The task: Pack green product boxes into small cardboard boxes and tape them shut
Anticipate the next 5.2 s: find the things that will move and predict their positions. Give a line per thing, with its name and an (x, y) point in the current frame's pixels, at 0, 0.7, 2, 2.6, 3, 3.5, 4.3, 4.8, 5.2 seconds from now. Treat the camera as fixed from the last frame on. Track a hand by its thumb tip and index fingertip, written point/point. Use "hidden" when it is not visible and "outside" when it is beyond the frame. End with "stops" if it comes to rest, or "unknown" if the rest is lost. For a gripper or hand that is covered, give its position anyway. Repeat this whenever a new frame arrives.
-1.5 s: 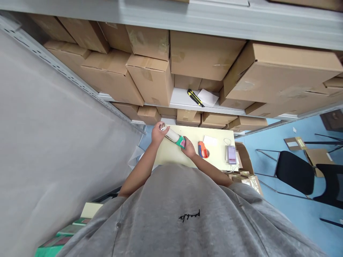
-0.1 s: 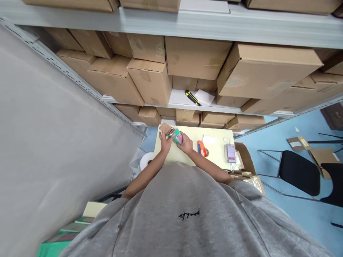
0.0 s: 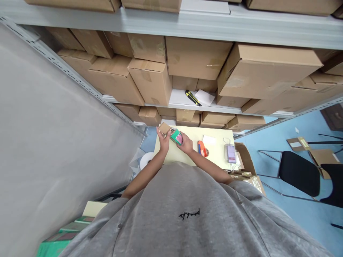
left hand: (170, 132)/(158, 126) (172, 129)/(175, 125) (172, 138)/(168, 135) (173, 141)/(169, 136) (174, 144)/(169, 137) (166, 150)/(162, 147) (140, 214)/(134, 212) outside outside
right hand: (178, 144)/(179, 132) (179, 144)/(180, 132) (185, 141)/(185, 136) (183, 143)/(185, 138) (180, 144)/(181, 138) (178, 147)/(175, 141) (146, 195)/(139, 192) outside outside

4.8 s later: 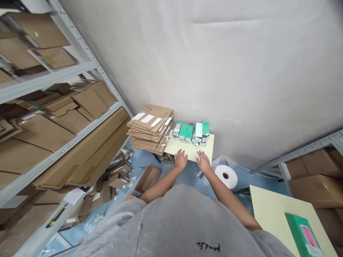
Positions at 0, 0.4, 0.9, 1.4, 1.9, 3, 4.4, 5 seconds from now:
small cardboard box with white labels: (148, 119) (148, 119) (146, 119) (146, 119) (148, 110) (263, 178) (315, 229) (311, 232)
left hand: (186, 156)/(185, 151) (161, 141)/(159, 137) (146, 126)/(143, 124) (144, 124)/(140, 123) (133, 116)/(131, 115) (251, 174)/(249, 162) (295, 211)/(305, 214) (297, 216)/(311, 210)
right hand: (198, 158)/(197, 152) (171, 140)/(170, 135) (154, 125)/(153, 121) (151, 124)/(150, 122) (157, 107)/(165, 101) (259, 198)/(306, 215) (313, 242)/(328, 254) (316, 252)/outside

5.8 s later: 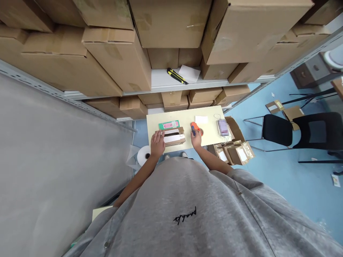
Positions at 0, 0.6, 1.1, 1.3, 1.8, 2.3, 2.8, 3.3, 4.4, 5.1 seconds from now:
orange and blue tape dispenser: (196, 129) (196, 129) (191, 120) (181, 129) (178, 132) (176, 131) (177, 130) (178, 131) (180, 134) (180, 135)
left hand: (166, 142)/(166, 132) (165, 142)/(169, 135) (166, 135)/(168, 134) (160, 131)/(165, 133) (164, 135)/(164, 136) (160, 133)/(158, 136) (153, 136)/(153, 139) stops
right hand: (191, 133)/(192, 128) (193, 133)/(195, 132) (194, 116)/(194, 123) (182, 121)/(187, 130) (175, 126)/(181, 134) (174, 125)/(181, 132) (173, 125)/(179, 130) (175, 126)/(181, 131) (175, 131)/(181, 136) (174, 131)/(182, 136)

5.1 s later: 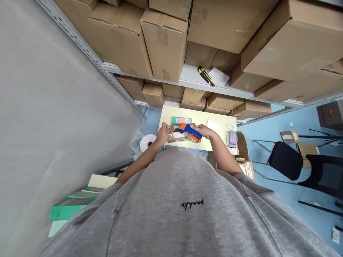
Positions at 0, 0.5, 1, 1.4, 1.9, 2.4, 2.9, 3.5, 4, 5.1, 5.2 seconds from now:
orange and blue tape dispenser: (190, 132) (189, 130) (188, 130) (187, 129) (186, 129) (185, 129) (185, 129) (187, 129) (200, 129) (209, 128) (208, 129)
right hand: (189, 126)/(194, 133) (190, 126)/(187, 129) (187, 127)/(188, 132) (186, 127)/(187, 130) (185, 127)/(187, 130) (184, 127)/(187, 130) (183, 126)/(187, 130) (185, 125)/(193, 129) (200, 123)/(206, 130) (210, 121)/(216, 129) (210, 122)/(216, 130)

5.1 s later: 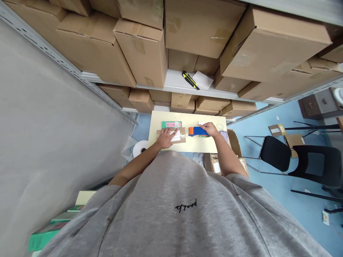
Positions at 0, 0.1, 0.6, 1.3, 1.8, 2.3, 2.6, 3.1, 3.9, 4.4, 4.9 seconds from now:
small cardboard box with white labels: (171, 136) (171, 136) (169, 135) (171, 135) (171, 135) (172, 132) (186, 132) (177, 137) (175, 139) (177, 138) (177, 137)
orange and blue tape dispenser: (198, 131) (197, 132) (194, 134) (197, 134) (194, 136) (203, 141) (205, 130) (199, 128) (194, 134) (197, 132) (198, 133)
left hand: (174, 143)/(178, 129) (173, 144)/(178, 130) (176, 144)/(180, 130) (182, 143)/(186, 130) (179, 144)/(186, 132) (179, 140)/(182, 130) (179, 141)/(177, 128) (170, 144)/(165, 132) (162, 147)/(161, 141) (165, 134)/(163, 131) (160, 136)/(161, 133)
right hand: (198, 124)/(205, 131) (198, 125)/(206, 132) (194, 129)/(198, 135) (198, 129)/(198, 133) (194, 132)/(196, 134) (200, 136)/(203, 138) (208, 124)/(208, 130) (197, 131)/(203, 125) (188, 138)/(195, 131) (196, 136)/(198, 130) (194, 141)/(194, 134)

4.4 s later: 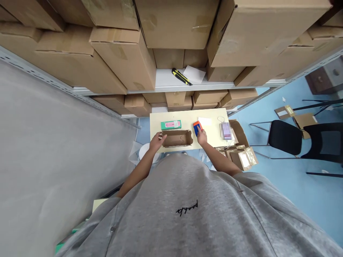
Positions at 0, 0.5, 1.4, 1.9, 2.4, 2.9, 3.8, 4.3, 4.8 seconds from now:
left hand: (165, 136)/(162, 133) (160, 138)/(161, 135) (171, 151)/(168, 132) (171, 152)/(169, 132) (171, 150)/(171, 133) (170, 137)/(171, 133) (158, 125)/(159, 124) (147, 143)/(151, 142) (152, 190)/(155, 186)
right hand: (197, 133)/(198, 127) (195, 138)/(195, 131) (187, 150)/(187, 130) (186, 150)/(183, 130) (186, 149)/(182, 130) (186, 149)/(182, 130) (182, 147)/(180, 129) (175, 138)/(170, 132) (163, 169)/(158, 171)

